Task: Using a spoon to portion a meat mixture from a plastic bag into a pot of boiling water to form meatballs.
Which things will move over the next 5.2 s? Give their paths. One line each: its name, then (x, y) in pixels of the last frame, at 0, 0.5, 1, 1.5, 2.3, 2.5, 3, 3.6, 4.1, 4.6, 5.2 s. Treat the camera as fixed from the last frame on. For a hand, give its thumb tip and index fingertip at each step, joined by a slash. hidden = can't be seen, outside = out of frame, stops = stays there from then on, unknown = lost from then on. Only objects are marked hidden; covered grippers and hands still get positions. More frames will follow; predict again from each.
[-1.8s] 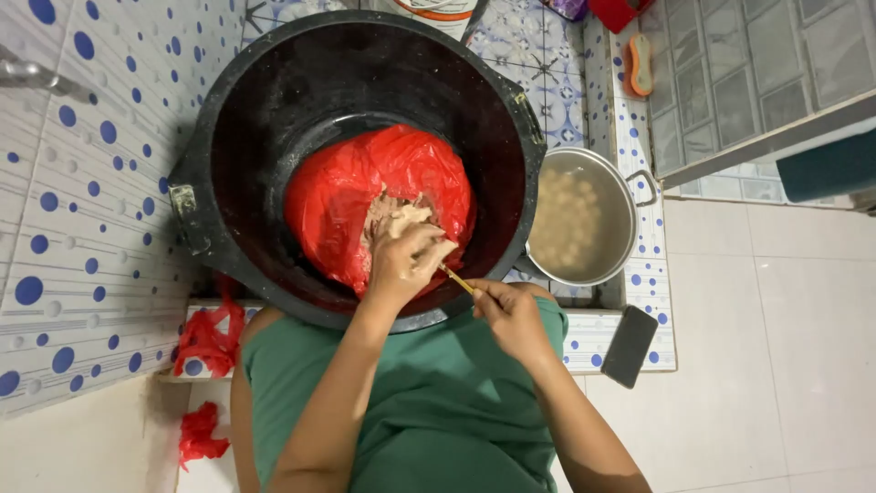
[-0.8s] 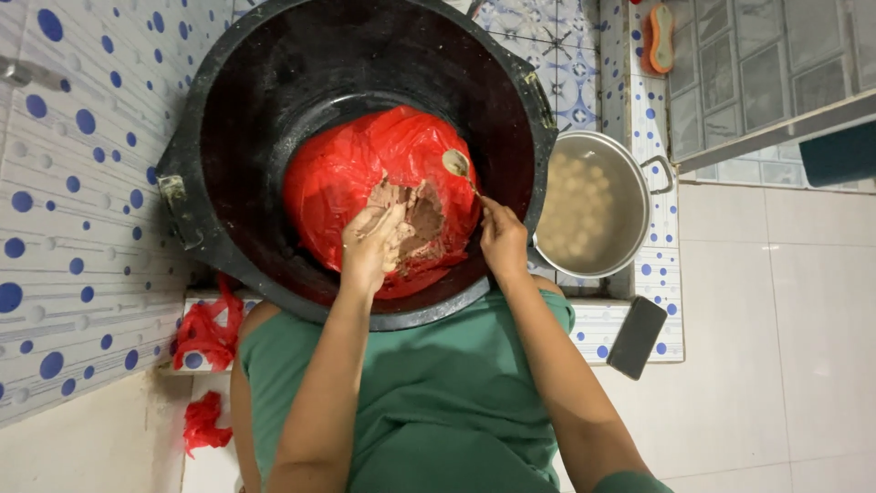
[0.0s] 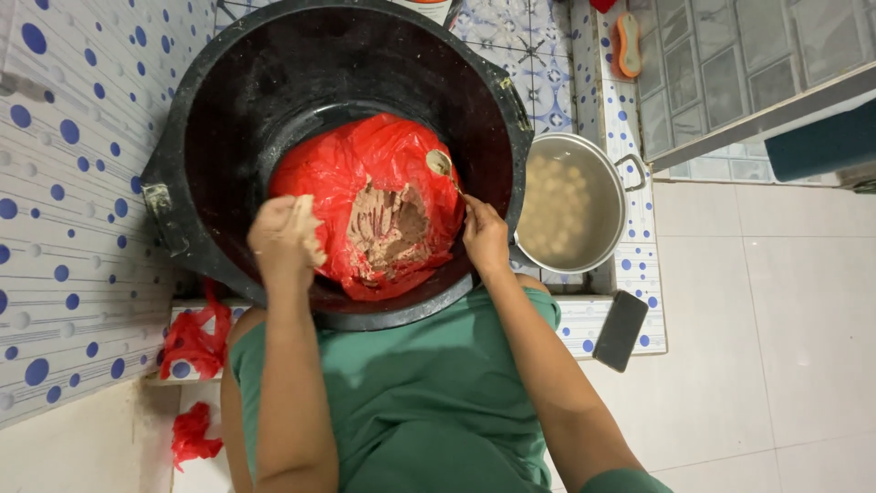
gold spoon: (450, 178) (450, 177) (448, 181) (452, 182) (433, 221) (427, 227) (414, 247) (559, 223) (584, 218) (436, 292) (435, 325)
handful of meat paste: (302, 227) (313, 230) (379, 241) (386, 239) (392, 236) (395, 239) (382, 237) (375, 234) (368, 237) (382, 245) (396, 289)
pale meatball: hidden hidden hidden hidden (388, 234) (393, 235) (389, 237) (548, 207) hidden hidden hidden
left hand: (310, 201)/(301, 200) (347, 215)/(325, 217) (407, 236)/(396, 230) (418, 226)/(410, 229) (425, 244)/(414, 225) (429, 244)/(412, 234) (406, 247)/(399, 245) (399, 233)/(391, 235) (388, 234)/(378, 241) (406, 225)/(382, 237) (409, 278)/(406, 280)
right hand: (470, 207)/(464, 197) (470, 209)/(464, 196) (470, 211)/(463, 197) (474, 214)/(466, 202) (474, 262)/(459, 248) (475, 271)/(456, 255) (448, 280)/(434, 267) (576, 252)/(571, 247) (590, 247)/(589, 235) (472, 313)/(462, 306) (474, 341)/(459, 333)

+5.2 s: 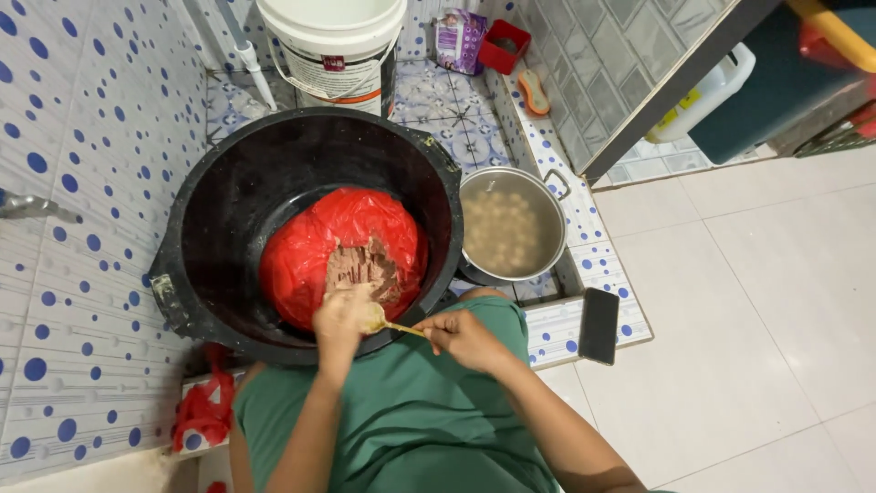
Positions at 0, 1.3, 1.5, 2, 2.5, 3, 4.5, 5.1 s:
gold spoon: (391, 325) (415, 246) (415, 246) (416, 244) (416, 244) (416, 243) (360, 291) (512, 237)
pale meatball: hidden hidden (343, 287) (343, 287) (344, 288) (344, 292) (338, 285) (499, 227)
left hand: (363, 291)/(363, 294) (374, 279)/(363, 277) (376, 283)/(364, 289) (368, 280)/(362, 275) (359, 283)/(363, 280) (376, 298)/(358, 284) (352, 298)/(349, 299) (353, 291)/(353, 292)
right hand: (427, 331)/(415, 329) (435, 270)/(428, 261) (436, 270)/(429, 261) (437, 268)/(431, 258) (435, 268)/(429, 259) (435, 267)/(428, 258) (392, 305)/(382, 308) (527, 252)/(526, 250)

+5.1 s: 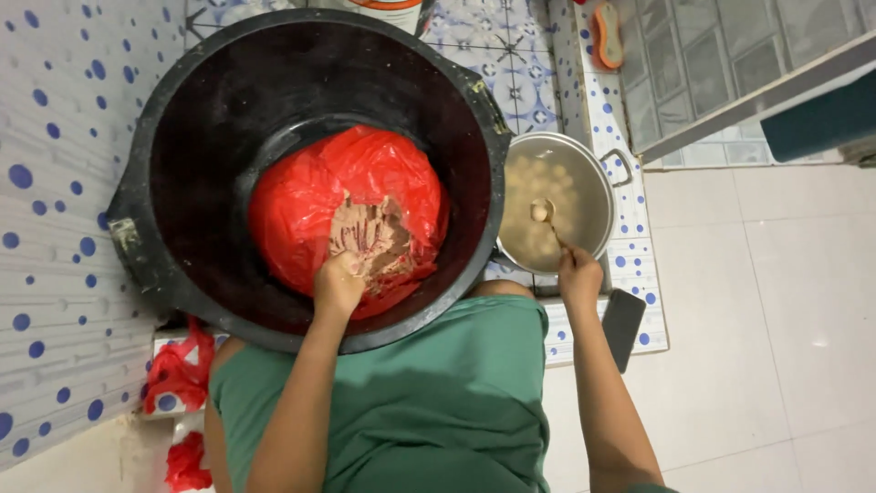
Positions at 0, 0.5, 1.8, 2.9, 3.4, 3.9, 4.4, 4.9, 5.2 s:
gold spoon: (552, 227) (516, 216) (398, 338) (389, 351) (420, 298) (457, 244) stops
handful of meat paste: (345, 267) (343, 267) (337, 294) (361, 318) (342, 301) (367, 324) (372, 315) (369, 312) (377, 320)
left hand: (357, 263)/(358, 263) (352, 272)/(353, 266) (349, 269)/(340, 285) (337, 285)/(358, 295) (333, 275)/(344, 278) (405, 312)/(383, 327) (401, 303)/(394, 301) (391, 313)/(388, 302) (409, 316)/(394, 308)
right hand: (567, 249)/(564, 246) (539, 255)/(529, 257) (425, 377)/(414, 357) (445, 380)/(419, 359) (466, 336)/(451, 320) (474, 279)/(471, 265) stops

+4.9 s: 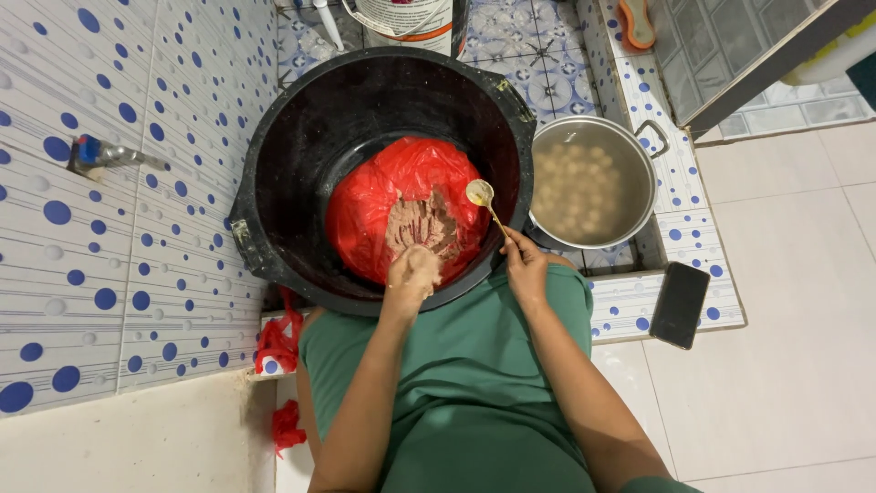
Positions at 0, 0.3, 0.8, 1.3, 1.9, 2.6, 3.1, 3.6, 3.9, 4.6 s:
gold spoon: (490, 211) (490, 211) (489, 211) (491, 213) (473, 212) (421, 262) (451, 263) (598, 206) (580, 187) (474, 141)
handful of meat paste: (418, 266) (423, 270) (417, 267) (419, 275) (408, 273) (412, 270) (409, 260) (407, 256) (409, 256) (426, 224)
pale meatball: hidden hidden (415, 259) (415, 266) (410, 263) (405, 260) (427, 250) (584, 200) hidden hidden
left hand: (436, 266)/(432, 257) (449, 265)/(436, 260) (430, 265)/(428, 265) (441, 277)/(432, 266) (438, 266)/(428, 262) (439, 264)/(423, 259) (425, 258)/(423, 254) (417, 252)/(417, 255) (426, 255)/(418, 256) (432, 233)/(436, 211)
right hand: (510, 238)/(505, 226) (510, 237)/(504, 226) (509, 238)/(505, 226) (510, 239)/(504, 228) (501, 244)/(495, 230) (466, 292)/(449, 278) (484, 281)/(476, 274) (612, 227)/(611, 220) (593, 216)/(590, 202) (500, 170)/(491, 154)

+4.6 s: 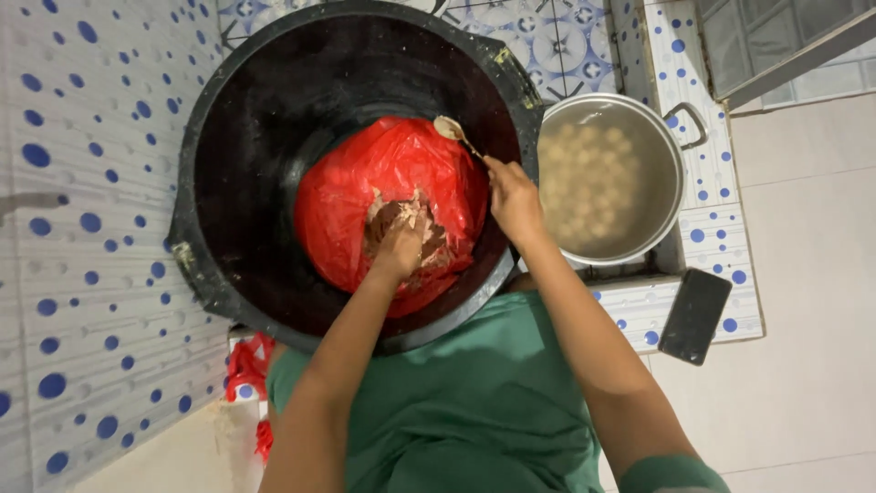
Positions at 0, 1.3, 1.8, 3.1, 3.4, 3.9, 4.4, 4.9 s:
gold spoon: (464, 141) (469, 135) (471, 137) (477, 138) (477, 138) (469, 139) (393, 168) (386, 173)
handful of meat paste: (409, 230) (412, 236) (409, 232) (365, 240) (359, 248) (374, 247) (384, 256) (377, 254)
left hand: (416, 242)/(421, 213) (428, 249)/(426, 228) (414, 257)/(424, 226) (387, 236)/(373, 229) (350, 221)/(347, 221) (376, 227)/(360, 219) (383, 226)/(376, 220) (384, 231)/(379, 221)
right hand: (497, 178)/(485, 159) (500, 173)/(488, 154) (501, 172)/(490, 154) (507, 172)/(497, 154) (508, 174)/(496, 156) (503, 167)/(491, 156) (422, 186)/(431, 183) (423, 172)/(425, 168)

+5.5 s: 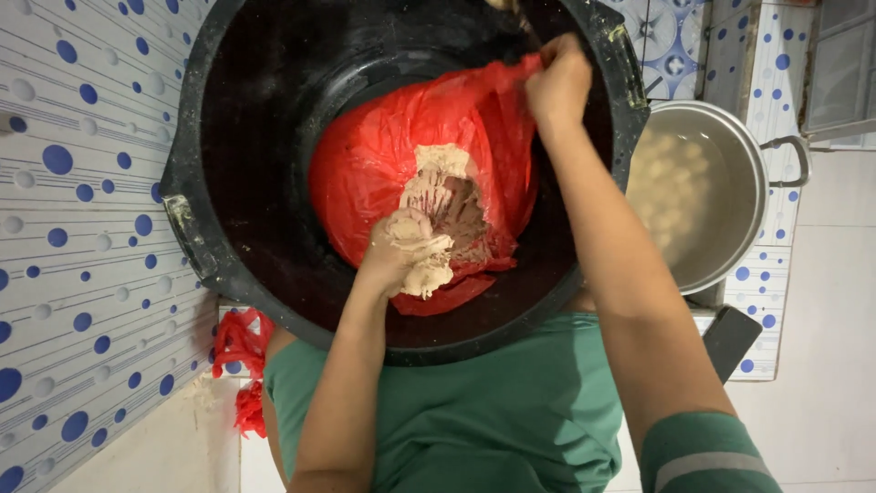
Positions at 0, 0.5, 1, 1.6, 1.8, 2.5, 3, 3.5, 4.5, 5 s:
gold spoon: (520, 19) (541, 117) (545, 207) (525, 209) (524, 210) (511, 234) (476, 244) (569, 271) (677, 229) (690, 234)
handful of meat paste: (422, 256) (430, 234) (434, 245) (444, 246) (444, 251) (450, 240) (444, 244) (453, 227) (427, 210) (461, 226)
pale meatball: hidden hidden (419, 227) (436, 230) (435, 236) (442, 228) (432, 226) (542, 244) hidden hidden
left hand: (441, 239)/(432, 228) (434, 188)/(440, 195) (465, 228)/(444, 226) (477, 243)/(466, 229) (482, 234)/(459, 246) (486, 236)/(473, 220) (485, 216)/(469, 219) (472, 229)/(465, 225) (441, 232)/(446, 206) (487, 240)/(471, 217)
right hand: (548, 71)/(543, 60) (542, 180)/(551, 175) (559, 260)/(545, 252) (546, 258)/(534, 250) (546, 258)/(532, 250) (554, 281)/(544, 266) (524, 290)/(513, 279) (609, 311)/(598, 302) (693, 262)/(688, 254) (663, 270)/(663, 258)

